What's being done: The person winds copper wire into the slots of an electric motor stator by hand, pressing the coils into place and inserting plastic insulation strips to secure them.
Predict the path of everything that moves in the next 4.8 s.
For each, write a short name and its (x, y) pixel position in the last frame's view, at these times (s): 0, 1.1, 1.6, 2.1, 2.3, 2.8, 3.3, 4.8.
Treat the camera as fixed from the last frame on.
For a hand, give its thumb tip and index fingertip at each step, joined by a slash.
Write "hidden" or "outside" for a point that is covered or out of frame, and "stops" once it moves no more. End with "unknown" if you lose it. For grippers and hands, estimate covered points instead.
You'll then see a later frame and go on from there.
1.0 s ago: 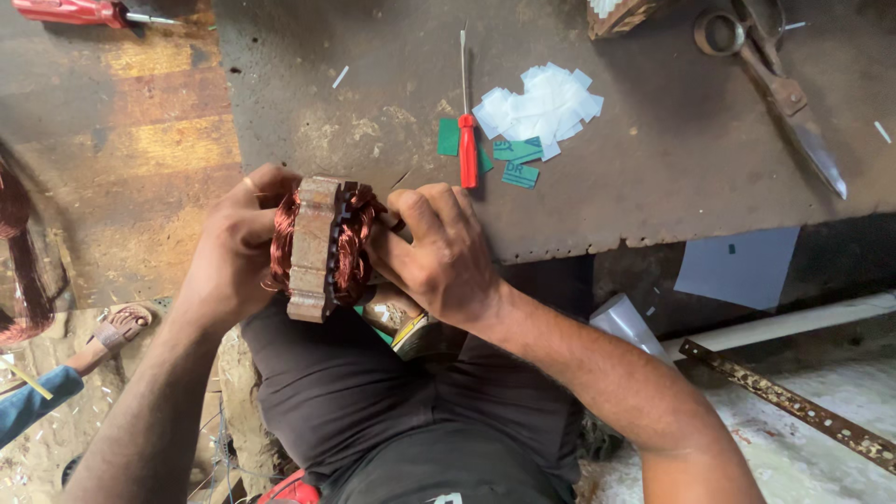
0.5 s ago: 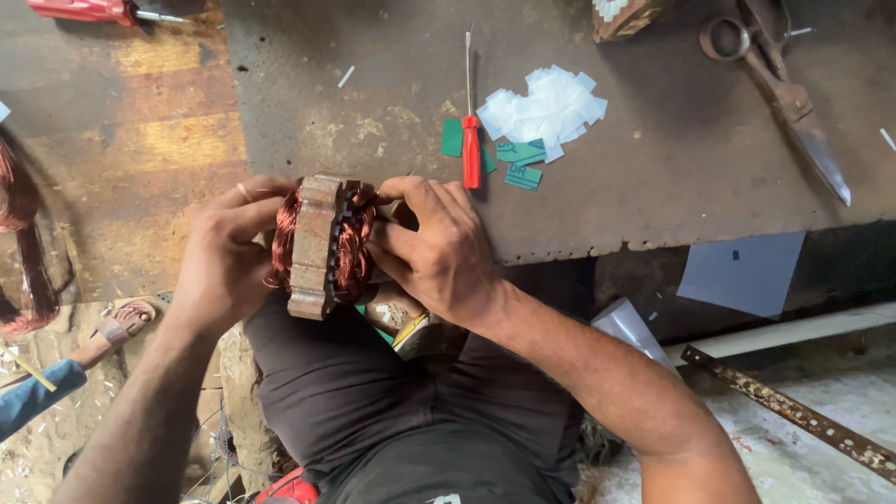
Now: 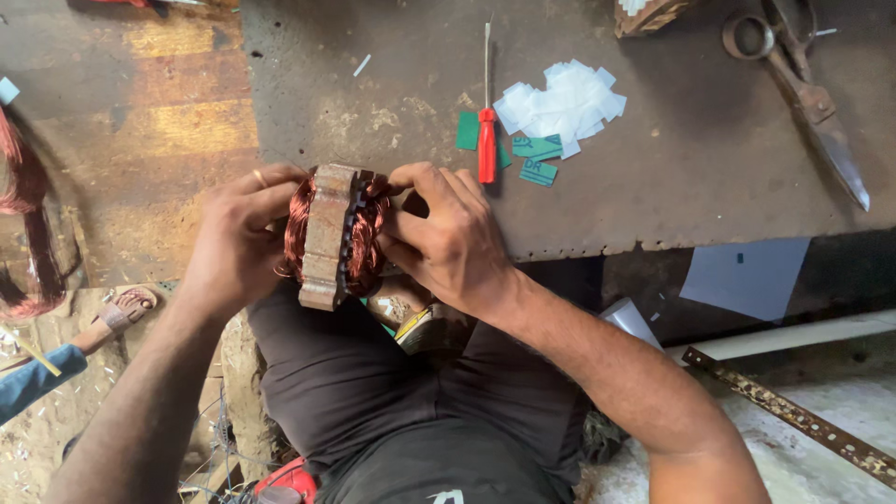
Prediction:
motor stator with copper coils: (332, 237) (327, 244) (326, 249) (324, 257) (324, 257) (324, 257) (324, 257) (342, 245)
small white plastic insulation strip: hidden hidden (561, 158) (457, 333) (450, 346) (413, 382) hidden hidden
left hand: (306, 232)/(320, 200) (339, 224)/(351, 152) (321, 231)/(311, 145) (430, 362)/(423, 317) (427, 353)/(430, 329) (387, 380)/(387, 374) (225, 281)/(220, 273) (342, 219)/(344, 184)
right hand: (374, 240)/(382, 223) (406, 262)/(391, 243) (548, 213)/(564, 175) (476, 336)/(478, 315) (454, 358)/(455, 334) (428, 382)/(427, 369) (391, 263)/(393, 257) (396, 252)/(417, 253)

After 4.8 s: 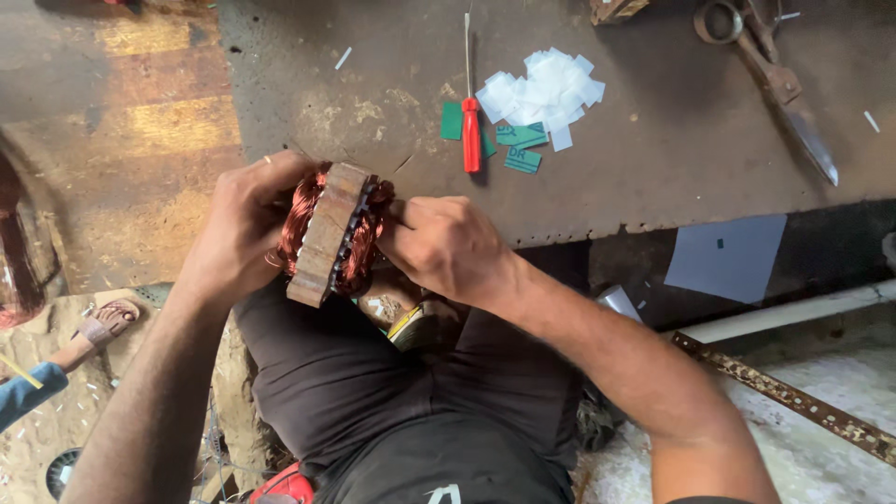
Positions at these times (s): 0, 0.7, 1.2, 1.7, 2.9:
left hand: (329, 210)/(330, 175) (312, 215)/(319, 182) (327, 219)/(339, 149) (334, 238)/(338, 154) (292, 202)/(310, 179)
right hand: (386, 241)/(407, 241) (381, 274)/(377, 239) (407, 267)/(416, 257) (425, 270)/(423, 254) (368, 216)/(363, 197)

